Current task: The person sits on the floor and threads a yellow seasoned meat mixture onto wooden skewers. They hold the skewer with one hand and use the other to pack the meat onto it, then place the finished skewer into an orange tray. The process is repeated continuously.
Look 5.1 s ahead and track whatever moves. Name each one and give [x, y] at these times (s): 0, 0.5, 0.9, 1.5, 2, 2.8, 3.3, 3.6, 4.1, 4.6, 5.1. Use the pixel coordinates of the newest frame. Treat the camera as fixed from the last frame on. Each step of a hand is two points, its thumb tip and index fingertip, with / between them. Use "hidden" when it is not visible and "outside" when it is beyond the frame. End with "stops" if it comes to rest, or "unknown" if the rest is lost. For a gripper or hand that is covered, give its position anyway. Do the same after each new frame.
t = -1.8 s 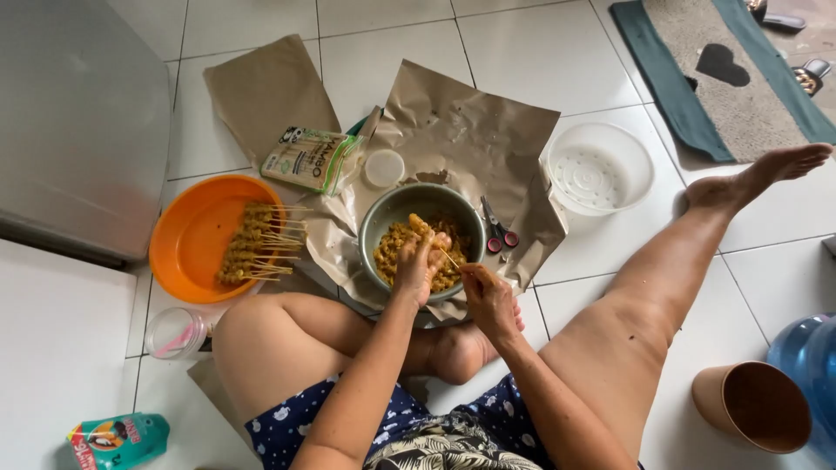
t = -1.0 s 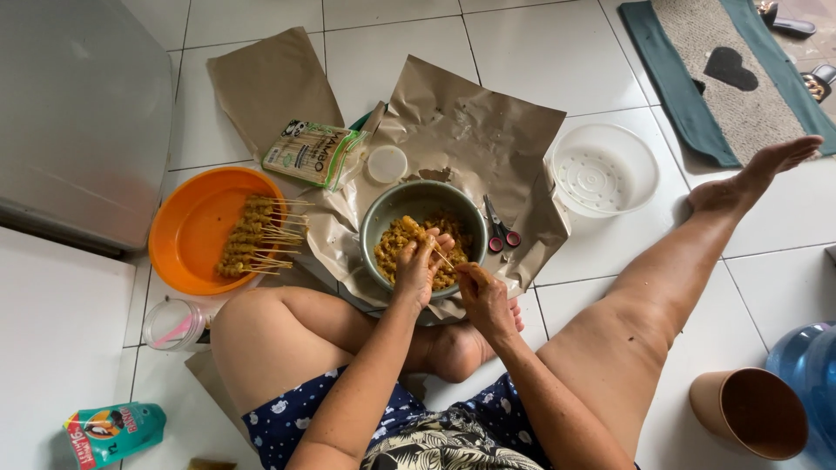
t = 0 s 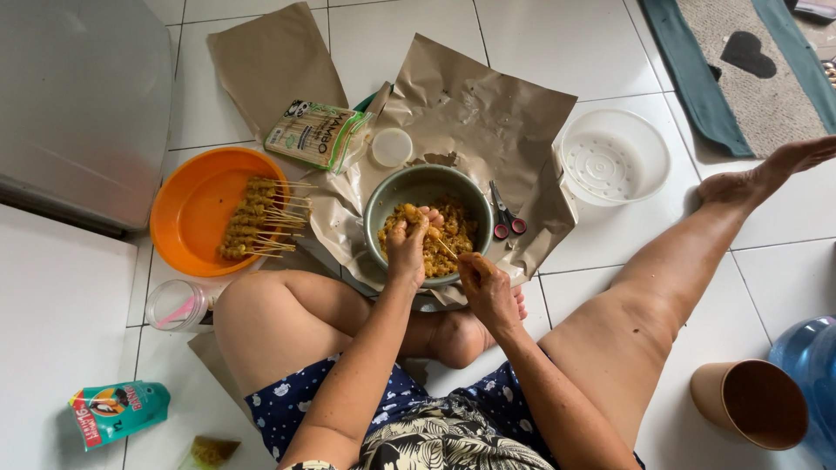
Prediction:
left hand: [425, 217]/[425, 208] [394, 203]/[415, 197] [428, 203]/[431, 196] [415, 199]/[425, 194] [417, 201]/[418, 200] [437, 214]/[441, 210] [445, 223]/[447, 215] [445, 226]/[447, 219] [441, 232]/[445, 230] [453, 235]/[451, 236] [450, 228]/[446, 225]

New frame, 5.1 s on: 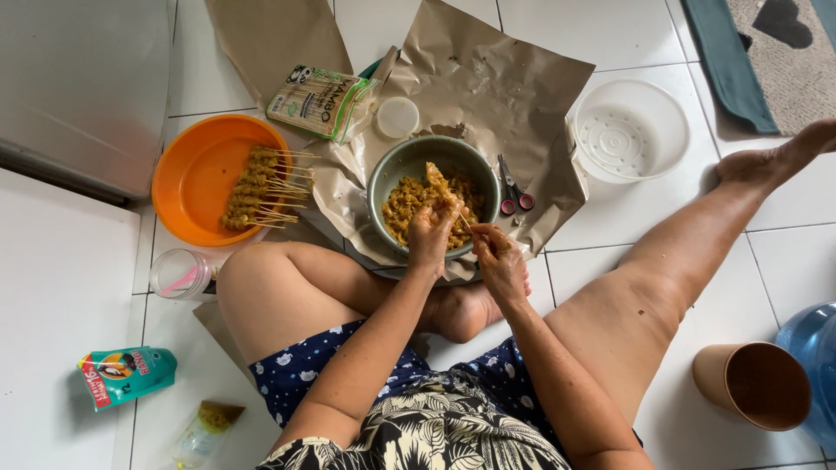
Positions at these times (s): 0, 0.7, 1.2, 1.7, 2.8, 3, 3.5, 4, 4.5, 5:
left hand: [457, 202]/[452, 200] [440, 196]/[436, 197] [423, 170]/[426, 175] [425, 173]/[427, 178] [457, 195]/[454, 191] [454, 199]/[456, 192] [458, 196]/[460, 185] [461, 199]/[465, 190] [459, 196]/[463, 190] [434, 182]/[435, 183]

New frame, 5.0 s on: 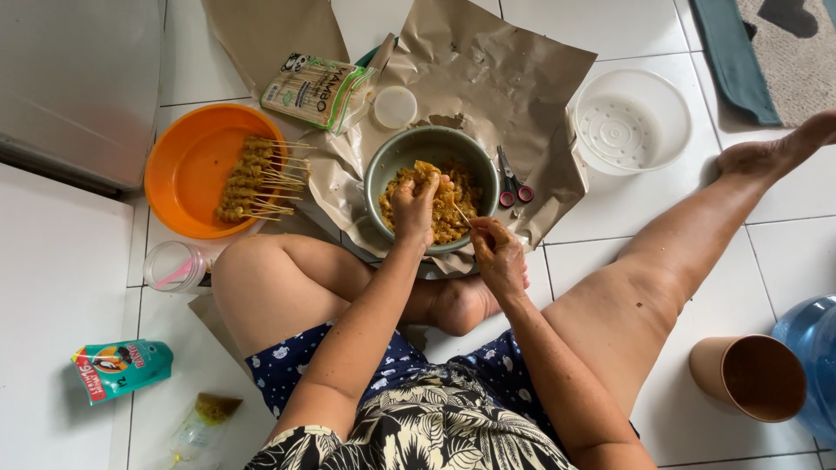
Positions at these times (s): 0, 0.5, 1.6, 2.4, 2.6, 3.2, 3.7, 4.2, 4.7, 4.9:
wooden skewer with yellow seasoned meat: [445, 195] [447, 194] [448, 193] [448, 190] [448, 192] [449, 194] [444, 199] [434, 187] [415, 162] [346, 140]
left hand: [433, 173]/[434, 174] [431, 173]/[434, 177] [419, 169]/[431, 168] [453, 183]/[452, 177] [441, 170]/[443, 168] [438, 170]/[439, 164] [421, 167]/[425, 163] [403, 153]/[408, 143] [352, 144]/[354, 135] [336, 150]/[329, 148]
right hand: [473, 234]/[468, 223] [473, 234]/[469, 222] [474, 233]/[471, 223] [474, 233]/[471, 222] [475, 233]/[471, 223] [475, 234]/[469, 224] [469, 236]/[466, 226] [461, 222]/[457, 215] [440, 201]/[436, 195] [407, 177]/[398, 177]

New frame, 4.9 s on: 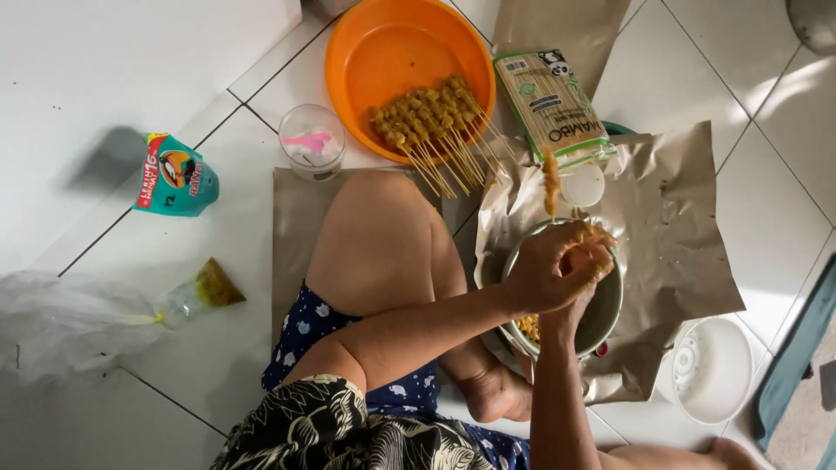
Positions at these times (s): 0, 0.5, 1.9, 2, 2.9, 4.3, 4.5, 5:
wooden skewer with yellow seasoned meat: [551, 191] [465, 139] hidden hidden hidden hidden hidden hidden
left hand: [609, 259]/[603, 249] [594, 243]/[604, 222] [392, 139]/[455, 111] stops
right hand: [569, 276]/[561, 266] [552, 229]/[543, 222] [542, 178]/[541, 172] [542, 178]/[540, 173] [519, 182]/[519, 174] [520, 180]/[517, 166] [508, 181]/[508, 185] [495, 197]/[501, 194]

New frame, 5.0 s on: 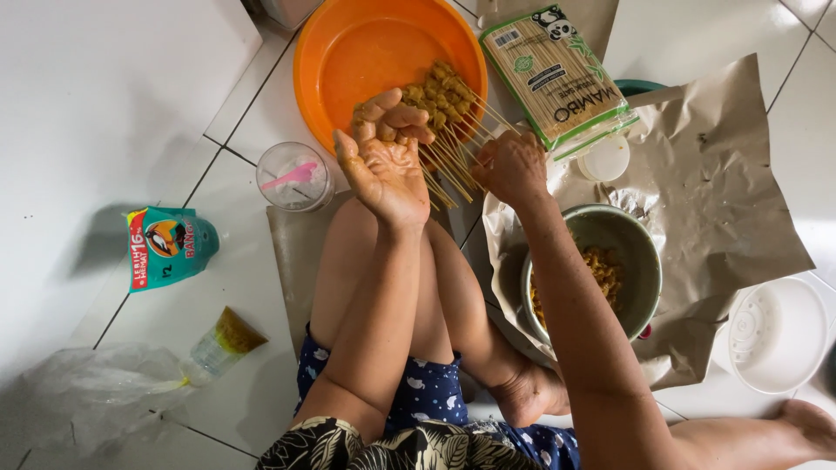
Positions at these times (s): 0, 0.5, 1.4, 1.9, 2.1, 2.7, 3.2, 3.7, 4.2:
left hand: [333, 138]/[390, 95] [336, 138]/[393, 95] [329, 138]/[387, 94] [340, 133]/[396, 98] [338, 135]/[395, 98] [335, 135]/[393, 97] [333, 135]/[389, 98] [331, 135]/[385, 98] [315, 139]/[369, 92]
right hand: [474, 170]/[481, 165] [475, 155]/[484, 156] [477, 158]/[487, 147] [463, 172]/[474, 170] [471, 169]/[473, 171] [471, 166]/[472, 166] [467, 160]/[468, 151] [473, 157]/[468, 144] [474, 168]/[473, 156]

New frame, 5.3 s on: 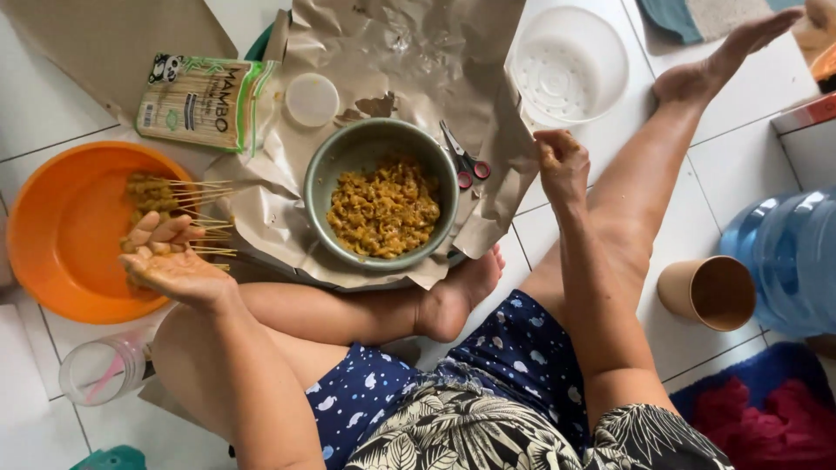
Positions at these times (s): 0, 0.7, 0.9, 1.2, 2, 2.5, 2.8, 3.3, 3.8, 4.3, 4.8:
bunch of bare bamboo skewers: hidden hidden hidden hidden [495, 127] [498, 130] [489, 129] [521, 134] [629, 141] [732, 246] [668, 254]
left hand: [123, 262]/[153, 220] [351, 155]/[370, 143] [350, 159]/[379, 145] [342, 162]/[380, 142] [339, 164]/[385, 140] [395, 162]/[406, 148] [479, 154]/[482, 135] [487, 148]/[512, 126] [537, 155]/[586, 116] [500, 190]/[499, 162] [467, 190]/[468, 166]
right hand: [542, 144]/[533, 139] [483, 140]/[474, 129] [479, 128]/[476, 120] [479, 124]/[486, 127] [512, 137]/[514, 132] [502, 145]/[508, 123] [499, 131]/[498, 121] [541, 147]/[538, 137] [694, 155]/[684, 148] [793, 237]/[780, 242] [712, 278]/[711, 272]

